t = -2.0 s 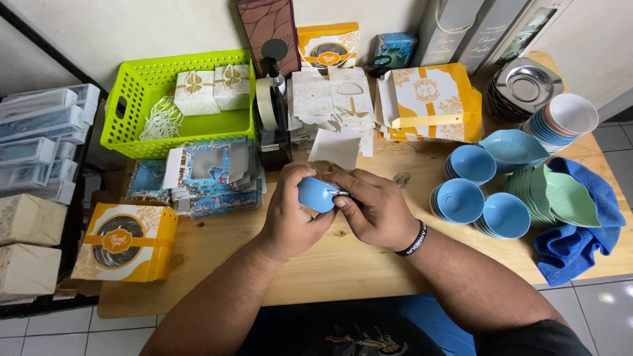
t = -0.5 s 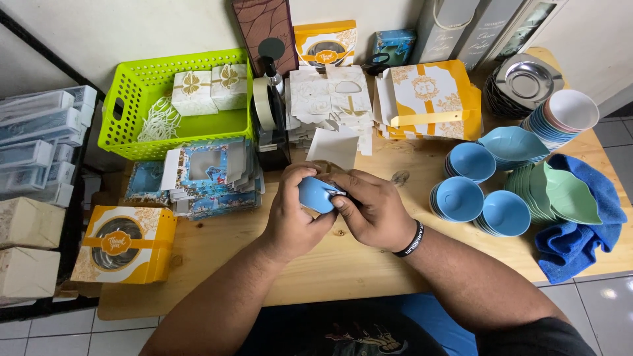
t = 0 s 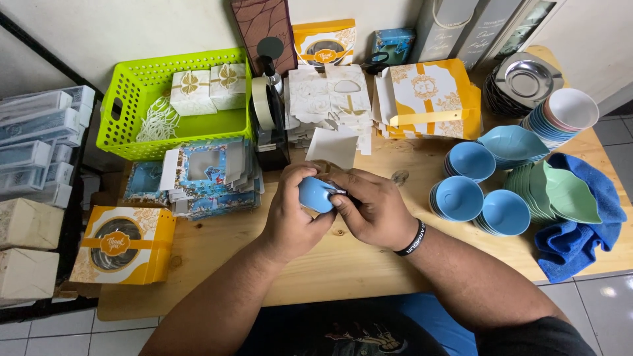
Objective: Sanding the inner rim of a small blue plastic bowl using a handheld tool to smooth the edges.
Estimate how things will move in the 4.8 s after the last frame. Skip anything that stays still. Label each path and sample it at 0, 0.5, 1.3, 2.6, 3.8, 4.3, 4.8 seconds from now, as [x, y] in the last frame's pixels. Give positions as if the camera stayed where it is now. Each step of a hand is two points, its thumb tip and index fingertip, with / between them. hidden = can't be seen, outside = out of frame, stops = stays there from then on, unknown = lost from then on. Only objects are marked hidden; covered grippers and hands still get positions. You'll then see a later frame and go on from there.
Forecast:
left hand: [333, 201]/[313, 172] [341, 201]/[313, 170] [327, 203]/[337, 167] [341, 214]/[323, 158] [333, 213]/[316, 157] [337, 215]/[324, 161] [328, 208]/[315, 160]
right hand: [333, 193]/[322, 175] [339, 188]/[328, 179] [342, 189]/[334, 177] [334, 194]/[320, 168] [344, 187]/[325, 167] [332, 196]/[318, 174] [337, 191]/[323, 168]

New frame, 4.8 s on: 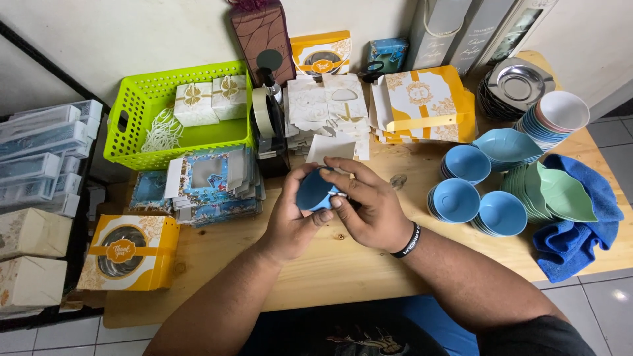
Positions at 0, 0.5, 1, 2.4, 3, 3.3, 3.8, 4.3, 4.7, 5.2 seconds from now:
small black handheld tool with metal tip: [349, 201] [348, 200] [347, 200] [350, 202] hidden hidden hidden [354, 191] [351, 196] [351, 188]
left hand: [328, 212]/[315, 165] [331, 214]/[317, 165] [329, 211]/[313, 159] [328, 216]/[314, 165] [329, 226]/[316, 165] [330, 228]/[316, 171] [331, 224]/[316, 162] [327, 216]/[317, 164] [332, 213]/[315, 162] [333, 213]/[306, 162]
right hand: [335, 194]/[322, 172] [334, 195]/[315, 178] [331, 195]/[318, 173] [332, 198]/[317, 178] [339, 195]/[319, 181] [340, 193]/[319, 178] [351, 184]/[331, 166] [343, 190]/[328, 165] [335, 193]/[321, 170] [342, 182]/[326, 161]

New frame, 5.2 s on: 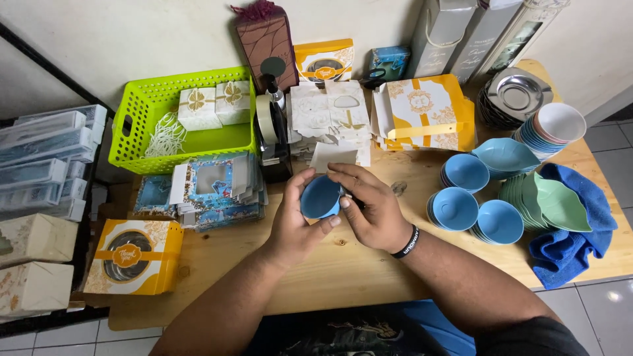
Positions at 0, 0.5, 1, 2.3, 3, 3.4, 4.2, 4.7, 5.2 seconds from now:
left hand: [335, 222]/[310, 171] [339, 224]/[310, 172] [340, 223]/[311, 175] [330, 213]/[315, 171] [319, 215]/[309, 172] [319, 215]/[309, 167] [323, 231]/[310, 168] stops
right hand: [345, 194]/[330, 173] [336, 209]/[321, 185] [344, 195]/[325, 183] [343, 195]/[331, 169] [346, 196]/[335, 170] [342, 196]/[330, 174] [339, 195]/[318, 184] [341, 199]/[324, 190] [345, 196]/[326, 190]

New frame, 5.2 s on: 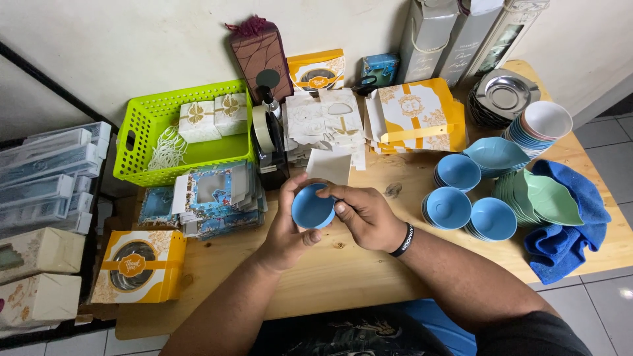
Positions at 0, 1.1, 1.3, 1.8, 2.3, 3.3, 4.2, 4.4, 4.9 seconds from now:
left hand: [321, 234]/[305, 172] [317, 224]/[307, 172] [320, 231]/[304, 174] [320, 226]/[311, 178] [321, 224]/[309, 180] [310, 224]/[318, 179] [292, 205]/[322, 183] [287, 206]/[326, 186] [321, 224]/[346, 216]
right hand: [337, 199]/[319, 194] [342, 196]/[321, 188] [335, 202]/[316, 185] [340, 200]/[320, 190] [348, 212]/[324, 192] [340, 208]/[323, 201] [342, 207]/[326, 194] [339, 207]/[325, 193] [346, 205]/[325, 198]

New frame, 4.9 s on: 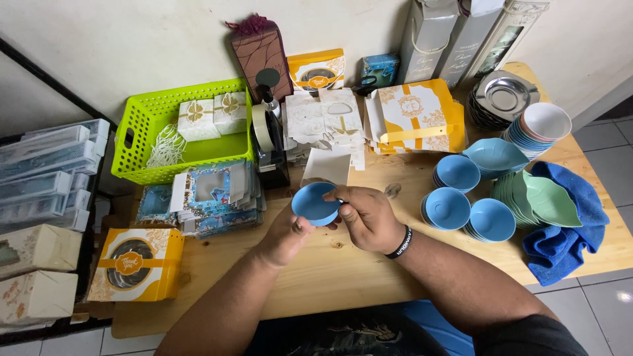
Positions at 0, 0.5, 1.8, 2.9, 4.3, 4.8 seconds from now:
small blue plastic bowl: [315, 203] [309, 203] [309, 207] [323, 195] [324, 193] [322, 199]
small black handheld tool with metal tip: [343, 202] [352, 192] [350, 191] [352, 197] [349, 199] [345, 208]
left hand: [320, 223]/[345, 215] [275, 209]/[330, 206] [334, 232]/[309, 188] [327, 217]/[314, 185] [316, 206]/[315, 214] [319, 209]/[323, 215]
right hand: [345, 204]/[324, 197] [356, 194]/[338, 183] [341, 191]/[331, 172] [333, 206]/[330, 170] [324, 211]/[327, 167] [318, 220]/[317, 174]

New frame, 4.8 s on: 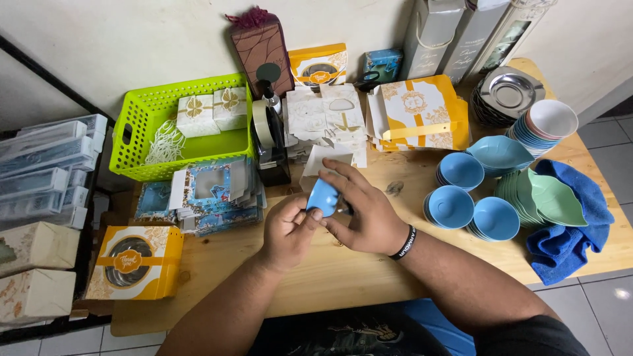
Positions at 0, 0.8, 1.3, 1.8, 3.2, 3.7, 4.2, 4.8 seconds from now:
left hand: [321, 207]/[325, 213] [321, 206]/[323, 204] [319, 206]/[320, 206] [320, 206]/[321, 207] [314, 206]/[320, 198] [310, 203]/[320, 199] [313, 204]/[320, 205] [316, 211]/[320, 199]
right hand: [320, 218]/[319, 172] [322, 215]/[315, 181] [321, 214]/[318, 176] [323, 212]/[320, 174] [330, 209]/[314, 192] [329, 210]/[313, 196] [321, 212]/[317, 180] [318, 220]/[317, 179]

